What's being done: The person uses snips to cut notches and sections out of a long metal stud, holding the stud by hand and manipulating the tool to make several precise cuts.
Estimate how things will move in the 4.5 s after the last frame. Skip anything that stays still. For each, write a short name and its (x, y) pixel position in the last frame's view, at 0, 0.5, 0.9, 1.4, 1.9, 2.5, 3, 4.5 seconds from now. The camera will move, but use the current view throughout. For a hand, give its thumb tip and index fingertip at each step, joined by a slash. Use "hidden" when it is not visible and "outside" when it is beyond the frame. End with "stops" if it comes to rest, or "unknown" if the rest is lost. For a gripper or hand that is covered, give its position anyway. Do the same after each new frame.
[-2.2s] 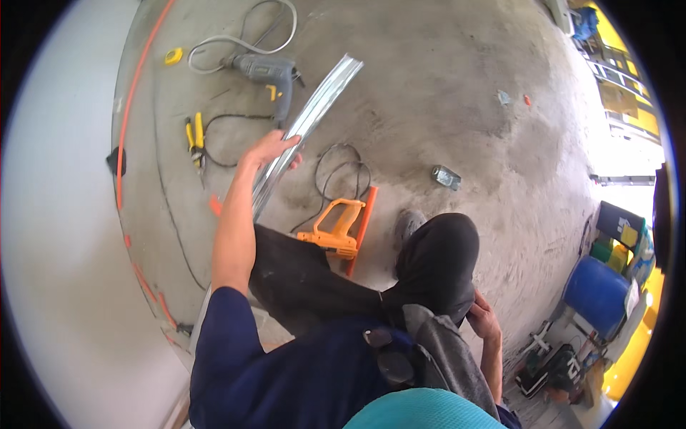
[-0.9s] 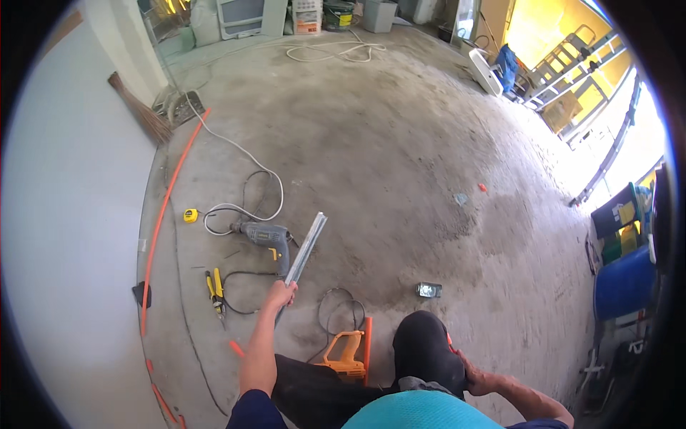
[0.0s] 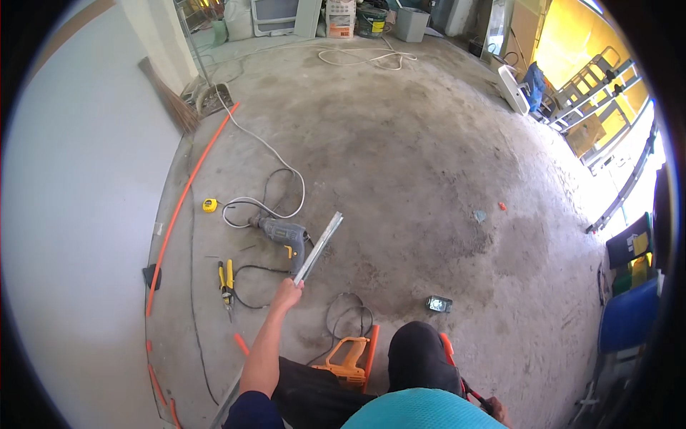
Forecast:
long silver metal stud: (303, 272) (288, 281) (258, 293) (265, 299) (266, 298) (268, 288) (264, 279) (279, 278)
red and black handled snips: (472, 394) (467, 251) (365, 212) (333, 216) (332, 208) (328, 206) (322, 209) (370, 260)
left hand: (303, 280)/(302, 285) (286, 288)/(284, 281) (263, 300)/(256, 295) (258, 321)/(250, 304) (263, 314)/(252, 302) (269, 301)/(254, 289) (265, 284)/(258, 276) (290, 282)/(289, 286)
right hand: (479, 411)/(484, 404) (466, 280)/(469, 274) (344, 245)/(339, 234) (308, 227)/(307, 223) (301, 227)/(299, 220) (298, 228)/(295, 220) (294, 227)/(294, 224) (367, 265)/(369, 272)

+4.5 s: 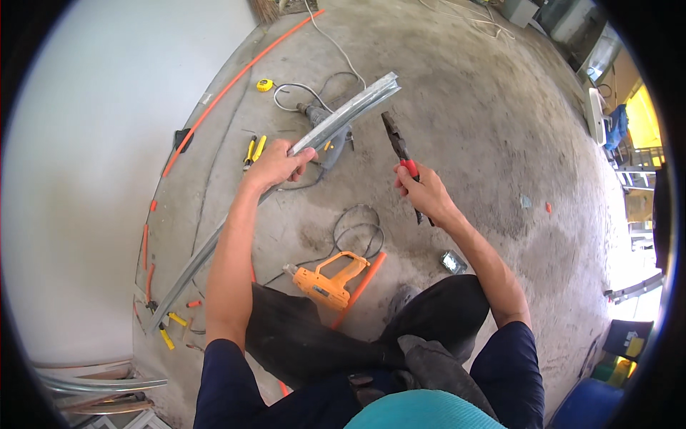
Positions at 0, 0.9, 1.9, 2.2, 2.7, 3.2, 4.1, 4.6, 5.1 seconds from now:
long silver metal stud: (304, 144) (316, 160) (321, 161) (304, 158) (313, 161) (321, 166) (336, 159) (334, 158) (343, 165)
red and black handled snips: (406, 162) (379, 183) (369, 179) (366, 176) (370, 181) (382, 174) (381, 175) (384, 175) (398, 172)
left hand: (314, 150)/(311, 159) (323, 166)/(315, 159) (315, 173)/(314, 152) (309, 164)/(307, 164) (319, 168)/(312, 175) (317, 176)/(319, 159) (339, 161)/(330, 153) (344, 161)/(333, 163) (348, 172)/(340, 159)
right hand: (401, 164)/(401, 177) (377, 190)/(389, 197) (369, 181)/(380, 185) (372, 183)/(379, 185) (372, 189)/(380, 189) (379, 180)/(388, 185) (383, 184)/(391, 188) (387, 180)/(393, 181) (397, 177)/(404, 182)

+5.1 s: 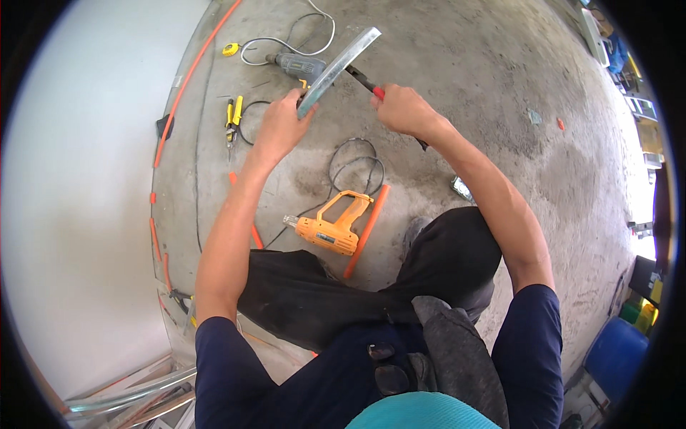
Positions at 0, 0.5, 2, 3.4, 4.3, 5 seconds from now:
long silver metal stud: (312, 98) (323, 83) (337, 77) (331, 84) (327, 78) (322, 77)
left hand: (318, 102)/(308, 92) (326, 87)/(316, 78) (333, 85)/(325, 73) (325, 95)/(322, 89) (330, 82)/(324, 87) (328, 83)/(324, 86)
right hand: (375, 96)/(387, 101) (374, 105)/(385, 111) (367, 107)/(383, 113) (384, 105)/(389, 108) (380, 106)/(387, 106) (372, 111)/(381, 110)

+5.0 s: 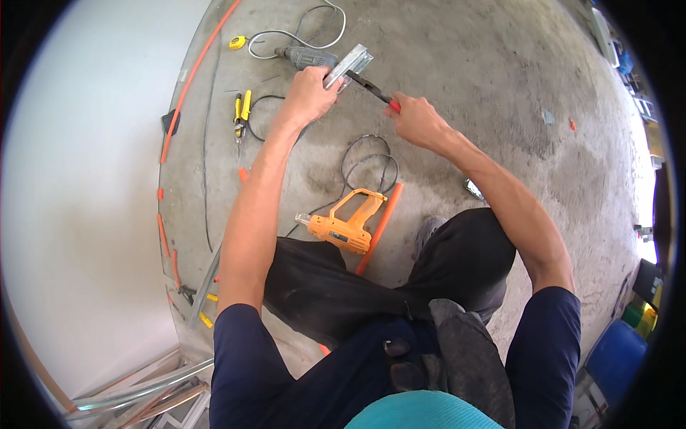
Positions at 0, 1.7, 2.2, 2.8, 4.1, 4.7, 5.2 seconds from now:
long silver metal stud: (337, 73) (318, 102) (316, 97) (312, 106) (312, 102) (314, 114) (310, 107)
red and black handled snips: (391, 103) (366, 121) (373, 119) (371, 115) (371, 115) (368, 124) (378, 115)
left hand: (344, 79)/(338, 82) (324, 107)/(313, 109) (318, 100)/(310, 111) (317, 108)/(307, 110) (318, 108)/(304, 116) (317, 119)/(305, 127) (316, 112)/(309, 125)
right hand: (389, 109)/(397, 108) (375, 128)/(377, 126) (370, 124)/(380, 124) (369, 119)/(379, 119) (365, 122)/(379, 118) (370, 132)/(378, 131) (371, 122)/(385, 120)

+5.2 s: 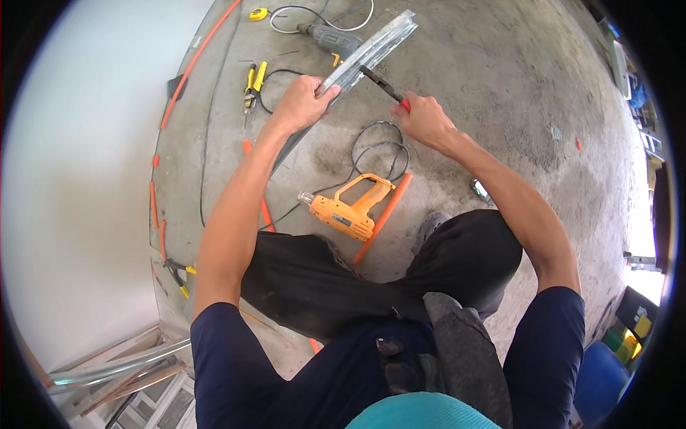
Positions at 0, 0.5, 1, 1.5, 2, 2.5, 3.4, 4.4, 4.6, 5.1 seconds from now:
long silver metal stud: (334, 82) (343, 84) (342, 84) (339, 80) (348, 89) (343, 86) (355, 87) (375, 67) stops
red and black handled snips: (402, 101) (391, 109) (394, 109) (397, 105) (387, 117) (387, 115) (405, 106) (408, 108) (411, 106) (424, 100)
left hand: (341, 87)/(330, 100) (341, 93)/(332, 96) (346, 88)/(333, 95) (344, 84)/(333, 99) (351, 96)/(340, 96) (347, 91)/(336, 95) (354, 96)/(347, 101) (373, 71)/(361, 79) stops
right hand: (395, 106)/(407, 107) (393, 116)/(398, 115) (387, 120)/(400, 116) (391, 111)/(401, 109) (389, 124)/(395, 127) (390, 127)/(397, 127) (400, 115)/(408, 116) (407, 120)/(415, 115) (407, 114)/(414, 112) (421, 107)/(426, 106)

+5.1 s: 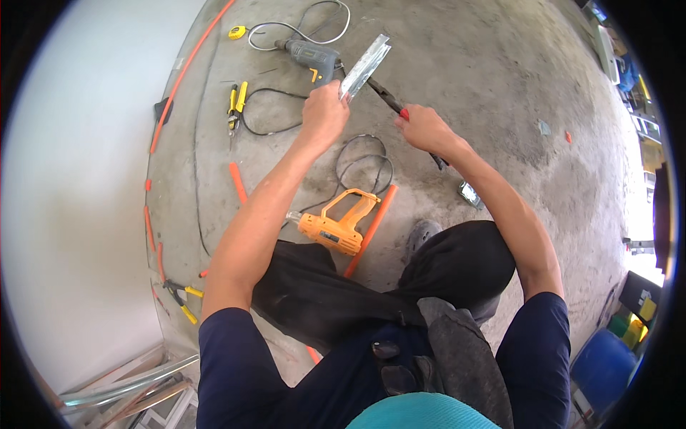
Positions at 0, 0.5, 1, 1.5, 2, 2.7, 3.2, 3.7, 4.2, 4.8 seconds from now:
long silver metal stud: (352, 84) (352, 84) (352, 86) (354, 86) (357, 87) (357, 83) (349, 91) (335, 121) stops
red and black handled snips: (402, 112) (399, 110) (398, 110) (402, 112) (406, 106) (403, 105) (403, 105) (394, 126) (380, 137) (379, 141)
left hand: (348, 90)/(340, 95) (349, 91)/(341, 95) (350, 92)/(341, 97) (355, 90)/(344, 100) (356, 93)/(345, 101) (360, 88)/(345, 97) (351, 95)/(338, 100) (332, 130)/(323, 138) (329, 123)/(320, 136) (334, 123)/(322, 132)
right hand: (399, 120)/(405, 118) (396, 119)/(404, 118) (390, 118)/(403, 114) (395, 130)/(410, 123) (403, 113)/(409, 112) (396, 112)/(409, 112) (396, 119)/(410, 116) (396, 129)/(400, 129) (374, 142)/(386, 139) (377, 146)/(384, 143)

